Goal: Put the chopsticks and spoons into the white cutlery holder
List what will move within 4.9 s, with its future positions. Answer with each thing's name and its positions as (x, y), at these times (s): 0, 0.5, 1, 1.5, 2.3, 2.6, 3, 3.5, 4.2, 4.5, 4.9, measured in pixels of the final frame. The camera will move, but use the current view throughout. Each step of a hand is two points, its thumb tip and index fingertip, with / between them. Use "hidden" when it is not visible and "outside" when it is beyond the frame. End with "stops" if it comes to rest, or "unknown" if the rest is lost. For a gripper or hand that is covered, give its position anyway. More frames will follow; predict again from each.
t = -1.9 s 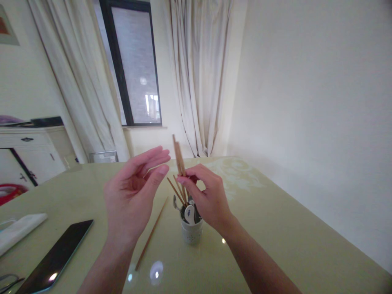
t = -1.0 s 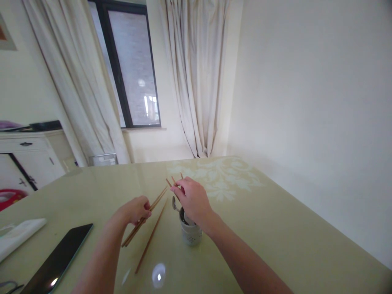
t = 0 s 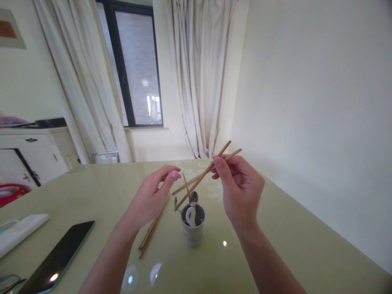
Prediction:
small metal spoon: (176, 205) (176, 205) (176, 205) (176, 205) (176, 205) (176, 205) (177, 206) (188, 191) (155, 188) (154, 194) (156, 198)
large metal spoon: (194, 199) (194, 199) (194, 199) (194, 199) (194, 199) (194, 199) (194, 199) (194, 199) (194, 199) (196, 199) (199, 188)
pair of wooden chopsticks: (205, 173) (161, 182) (157, 204) (155, 208) hidden hidden hidden hidden hidden hidden hidden
wooden chopstick: (187, 188) (187, 189) (190, 186) (198, 180) (205, 165) (187, 166) (148, 201) (144, 221) hidden hidden hidden
left hand: (177, 172)/(180, 172) (158, 186)/(157, 195) (155, 206)/(153, 207) (154, 208)/(153, 209) (172, 171)/(176, 169) (179, 176)/(182, 182) (145, 203)/(145, 205) (173, 176)/(177, 179) (150, 190)/(151, 195) (146, 199)/(146, 202) (149, 202)/(150, 205)
right hand: (217, 158)/(215, 161) (185, 179)/(188, 175) (189, 176)/(188, 178) (200, 165)/(199, 168) (216, 158)/(216, 157) (193, 168)/(193, 165) (178, 208)/(169, 198) (196, 172)/(193, 173) (192, 193)/(193, 183) (196, 196)/(196, 198) (201, 173)/(200, 177)

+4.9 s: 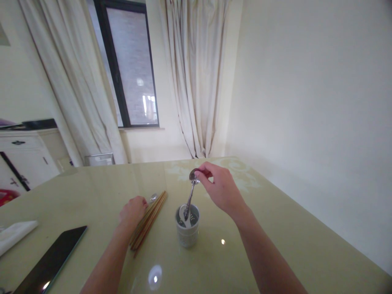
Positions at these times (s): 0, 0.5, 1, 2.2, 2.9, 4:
white ceramic spoon: (184, 216) (184, 216) (185, 216) (188, 188) (148, 198) (144, 210)
small metal spoon: (152, 199) (144, 208) (133, 220) stops
large metal spoon: (192, 189) (180, 178) (142, 199) hidden hidden (131, 221)
left hand: (145, 204)/(145, 207) (185, 181)/(183, 187) (140, 200)/(141, 201) (169, 174)/(173, 176) (144, 197)/(144, 200) (161, 215)/(164, 209)
right hand: (197, 173)/(195, 178) (186, 178)/(188, 172) (188, 209)/(189, 208) (197, 177)/(197, 180) (186, 192)/(188, 181) (184, 242)/(196, 200)

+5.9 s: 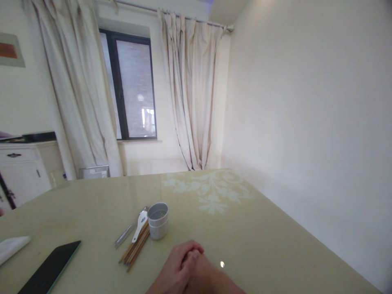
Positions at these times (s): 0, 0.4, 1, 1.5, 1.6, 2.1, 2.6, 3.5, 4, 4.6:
white cutlery holder: (158, 220) (158, 220) (189, 233) (195, 239) (195, 239) (195, 241) (195, 243) stops
white ceramic spoon: (141, 223) (141, 223) (141, 223) (142, 218) (142, 217) (156, 220) stops
large metal spoon: (130, 228) (130, 228) (130, 228) (146, 209) (146, 209) (160, 212) (156, 212) stops
wooden chopstick: hidden hidden hidden hidden hidden hidden hidden (180, 219) (196, 214) (217, 208)
left hand: (189, 250)/(199, 250) (165, 223)/(159, 211) (188, 247)/(184, 225) (147, 230)/(142, 219) (147, 229)/(143, 220) (161, 233)/(160, 222) (160, 236)/(162, 237) (173, 228)/(174, 228) (175, 231)/(175, 218) (158, 231)/(159, 234)
right hand: (162, 278)/(160, 264) (179, 256)/(178, 255) (183, 250)/(192, 209) (192, 253)/(193, 211) (192, 253)/(193, 211) (194, 257)/(193, 212) (194, 265)/(193, 212) (202, 213)/(191, 214) (210, 206)/(205, 206) (229, 199)/(224, 198)

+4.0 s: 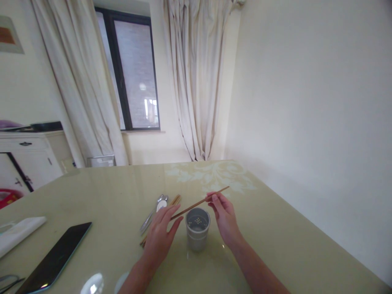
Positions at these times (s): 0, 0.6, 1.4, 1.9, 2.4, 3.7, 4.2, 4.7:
wooden chopstick: (200, 203) (220, 197) (203, 207) (205, 207) (201, 206) stops
wooden chopstick: hidden hidden (178, 211) (179, 210) (179, 211) (194, 209) (230, 193) (207, 204)
left hand: (179, 217)/(179, 205) (163, 217)/(164, 219) (169, 219)/(171, 221) (170, 219)/(172, 222) (171, 220)/(173, 221) (188, 218)/(192, 218) (187, 218)/(191, 207) (190, 220)/(193, 209)
right hand: (214, 195)/(208, 195) (233, 188)/(228, 188) (203, 200)/(200, 196) (205, 199)/(203, 196) (200, 202)/(203, 204) (196, 207)/(195, 207) (238, 186)/(237, 184) (206, 199)/(205, 198)

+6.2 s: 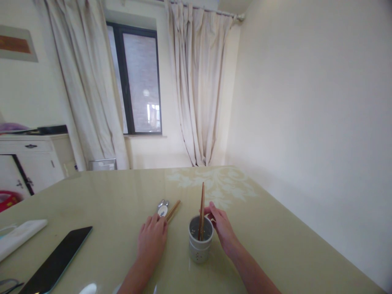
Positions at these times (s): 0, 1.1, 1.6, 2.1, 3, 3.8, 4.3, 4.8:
wooden chopstick: hidden (193, 218) (242, 195) (212, 210) (202, 211) hidden hidden hidden
wooden chopstick: hidden hidden hidden (175, 219) (196, 215) (214, 207) (209, 209) hidden
wooden chopstick: hidden hidden hidden hidden hidden (171, 215) (174, 214) (185, 221)
left hand: (163, 225)/(166, 226) (185, 222)/(186, 225) (163, 223)/(164, 223) (166, 226)/(168, 227) (182, 222)/(189, 220) (162, 224)/(161, 226) (163, 224)/(164, 226) (182, 223)/(182, 228)
right hand: (210, 202)/(203, 213) (198, 213)/(197, 213) (252, 191)/(250, 190) (213, 201)/(210, 197) (202, 206)/(200, 212) (216, 201)/(210, 193) (210, 205)/(205, 196) (204, 206)/(200, 213)

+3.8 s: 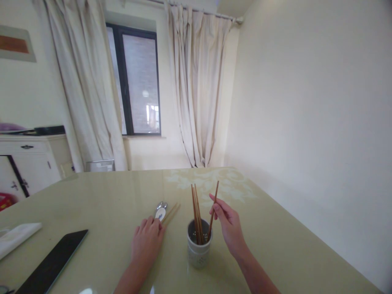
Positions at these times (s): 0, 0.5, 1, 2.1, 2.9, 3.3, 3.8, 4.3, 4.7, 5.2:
wooden chopstick: (170, 217) (172, 217) (184, 223) (212, 213) (206, 212) (206, 212) (206, 212) hidden hidden hidden
wooden chopstick: hidden hidden (156, 229) (171, 226) (191, 223) (245, 198) (211, 214) (208, 214) (207, 211) (208, 210)
left hand: (160, 226)/(159, 229) (161, 227)/(162, 229) (180, 225)/(181, 230) (165, 229)/(167, 230) (186, 230)/(192, 230) (184, 226)/(189, 218) (191, 232)/(194, 220) (160, 221)/(164, 218) (189, 230)/(193, 222) (190, 230)/(196, 224)
right hand: (215, 203)/(209, 195) (209, 207)/(204, 198) (203, 209)/(199, 215) (212, 206)/(210, 201) (200, 211)/(198, 219) (260, 193)/(255, 192) (211, 207)/(207, 199) (208, 209)/(203, 204) stops

